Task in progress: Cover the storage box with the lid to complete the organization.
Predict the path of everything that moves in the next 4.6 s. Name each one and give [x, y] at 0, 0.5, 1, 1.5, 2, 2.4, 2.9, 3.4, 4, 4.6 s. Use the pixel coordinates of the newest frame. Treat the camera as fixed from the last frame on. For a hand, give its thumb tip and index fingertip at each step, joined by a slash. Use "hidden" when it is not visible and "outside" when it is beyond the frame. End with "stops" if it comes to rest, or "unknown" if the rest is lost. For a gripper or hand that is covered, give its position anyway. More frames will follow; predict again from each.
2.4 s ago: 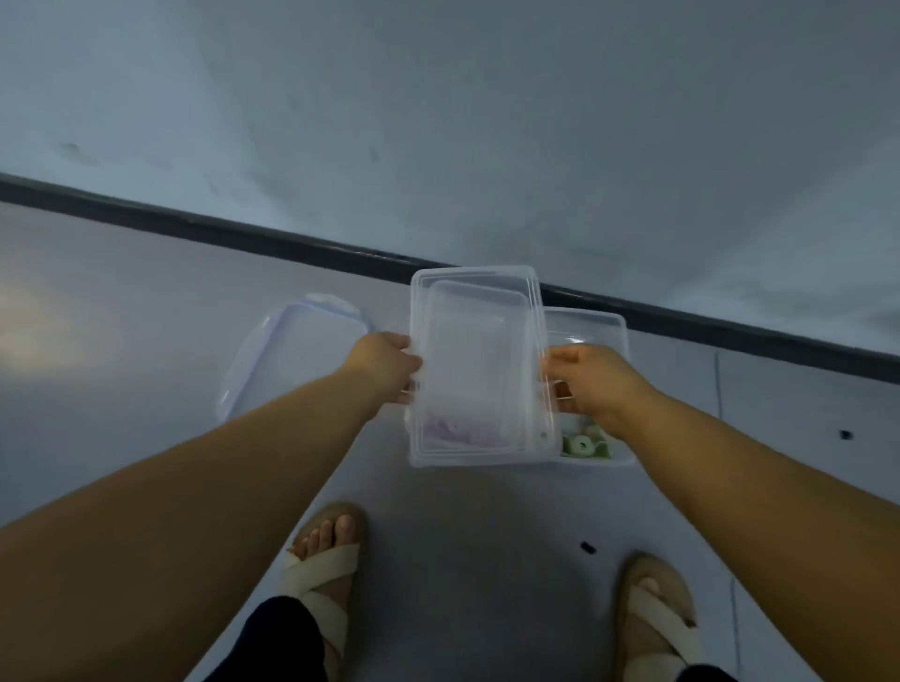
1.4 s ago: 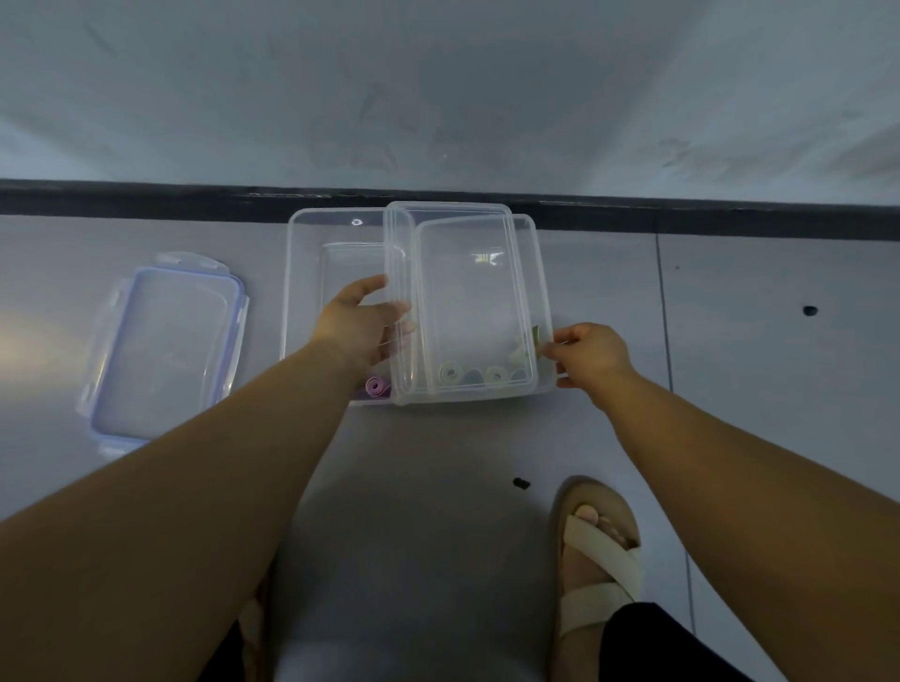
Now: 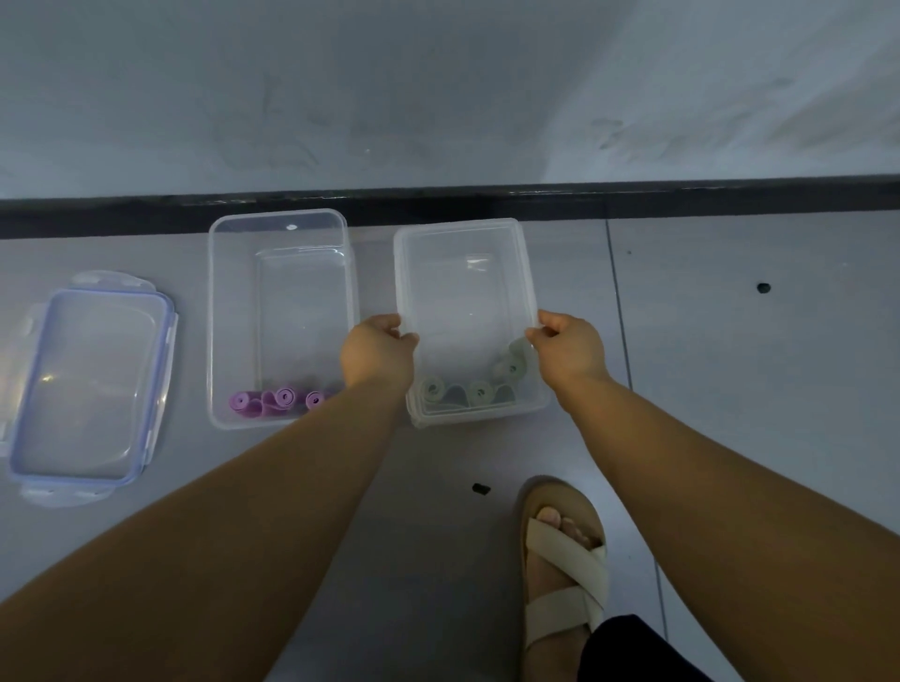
left hand: [410, 331]/[395, 317] [408, 332]/[394, 320] [413, 293]/[390, 273] [403, 234]/[386, 240] [403, 230]/[403, 229] [402, 247]/[398, 263] [400, 296]/[408, 294] [414, 378]/[426, 371] [414, 398]/[407, 385] [49, 431]/[35, 409]
right hand: [532, 326]/[538, 308] [527, 328]/[535, 313] [521, 287]/[535, 287] [520, 203]/[507, 232] [514, 208]/[505, 239] [525, 246]/[530, 258] [525, 299]/[533, 321] [532, 375]/[530, 374] [525, 353]/[538, 325] [130, 429]/[146, 422]

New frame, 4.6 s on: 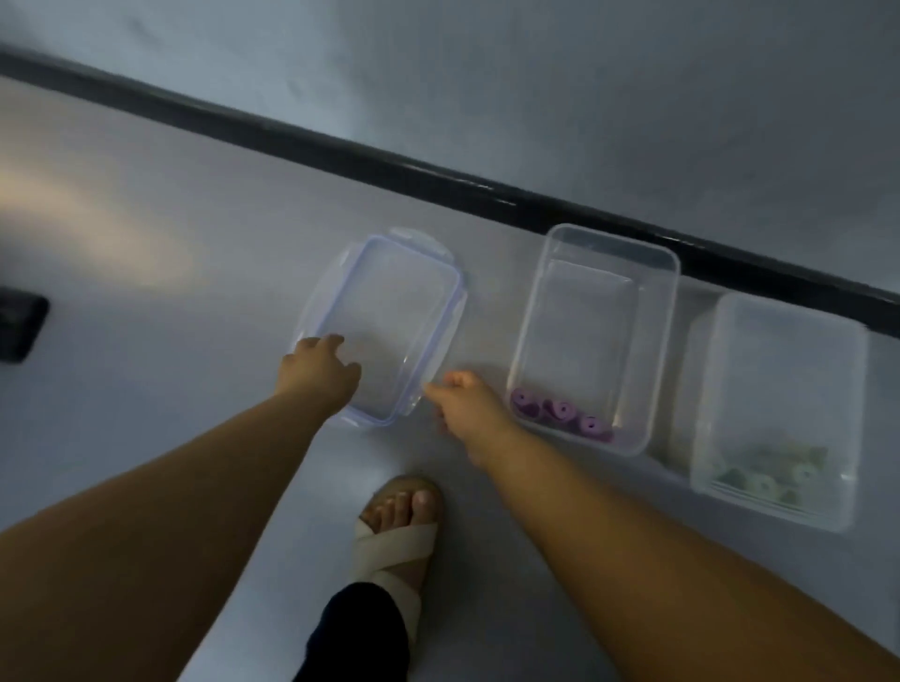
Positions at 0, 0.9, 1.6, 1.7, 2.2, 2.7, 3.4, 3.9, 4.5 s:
blue-rimmed lid with latches: [382, 328] [370, 212] [601, 324] [596, 324] [576, 330] [575, 335] stops
left hand: [354, 362]/[338, 336] [363, 257]/[368, 255] [541, 339]/[528, 337] [540, 338]/[522, 334] [524, 348]/[499, 344] [525, 355]/[496, 337] [523, 351]/[487, 332] [521, 343]/[499, 329] [526, 337]/[503, 307]
right hand: [423, 388]/[428, 384] [382, 273]/[348, 276] [690, 353]/[702, 345] [684, 353]/[688, 350] [650, 373]/[665, 360] [649, 376]/[670, 359] [648, 378]/[674, 351] [651, 367]/[651, 370] [657, 350]/[649, 359]

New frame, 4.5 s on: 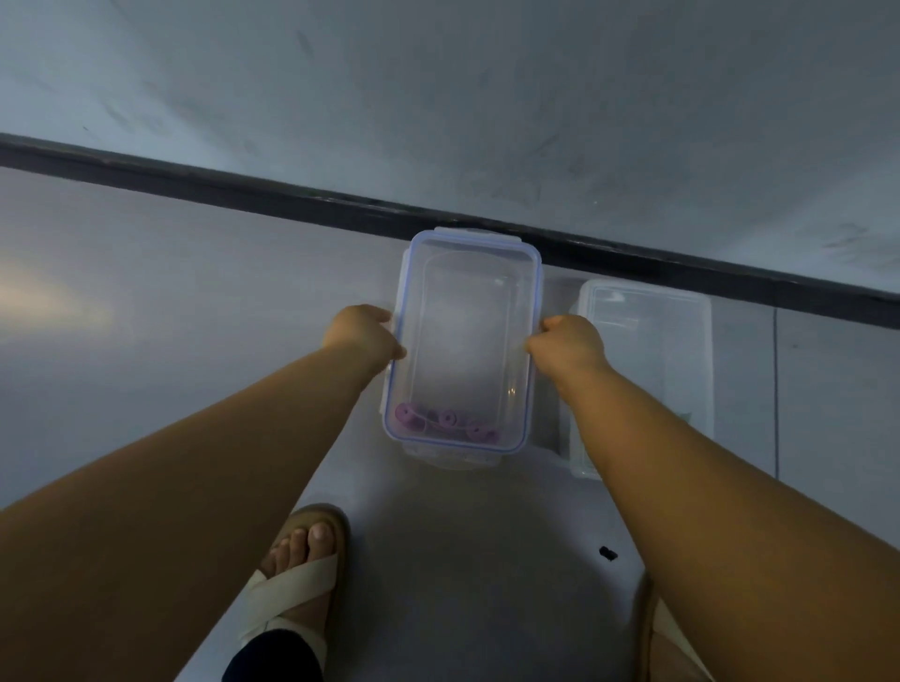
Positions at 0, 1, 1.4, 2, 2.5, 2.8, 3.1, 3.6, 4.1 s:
left hand: [406, 349]/[385, 320] [410, 298]/[407, 287] [410, 295]/[402, 283] [410, 296]/[401, 290] [398, 387]/[388, 366] [399, 387]/[391, 368] [399, 386]/[392, 366] [396, 377]/[396, 352] [416, 332]/[421, 323]
right hand: [534, 345]/[528, 354] [496, 269]/[487, 223] [471, 242]/[471, 230] [428, 422]/[445, 359] [437, 453]/[443, 353] [456, 463]/[455, 368] [458, 459]/[452, 368] [522, 390]/[538, 365] [565, 372]/[580, 347]

